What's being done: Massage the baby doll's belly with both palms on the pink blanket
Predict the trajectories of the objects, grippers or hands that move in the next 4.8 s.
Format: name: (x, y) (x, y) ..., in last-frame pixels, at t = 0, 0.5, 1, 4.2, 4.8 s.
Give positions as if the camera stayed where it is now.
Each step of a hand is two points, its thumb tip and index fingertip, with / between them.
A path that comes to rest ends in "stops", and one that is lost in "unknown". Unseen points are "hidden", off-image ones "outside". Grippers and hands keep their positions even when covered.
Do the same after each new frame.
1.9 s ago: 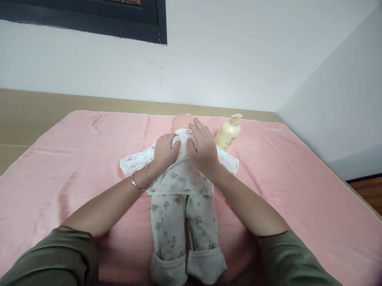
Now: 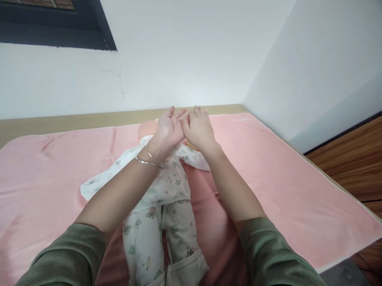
left hand: (175, 103)/(189, 105) (145, 127)/(160, 117) (84, 130)/(110, 116) (136, 136)/(143, 130) (138, 148)/(142, 140)
right hand: (183, 116)/(187, 110) (184, 119)/(186, 114) (188, 120)/(187, 116) (133, 161)/(118, 136) (153, 149)/(159, 135)

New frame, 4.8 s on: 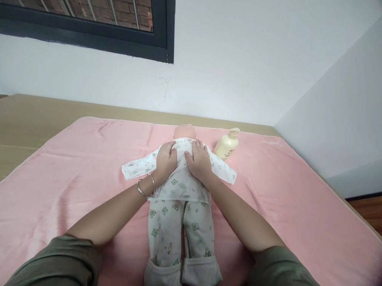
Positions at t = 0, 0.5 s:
right hand: (186, 152)/(191, 141) (182, 153)/(183, 142)

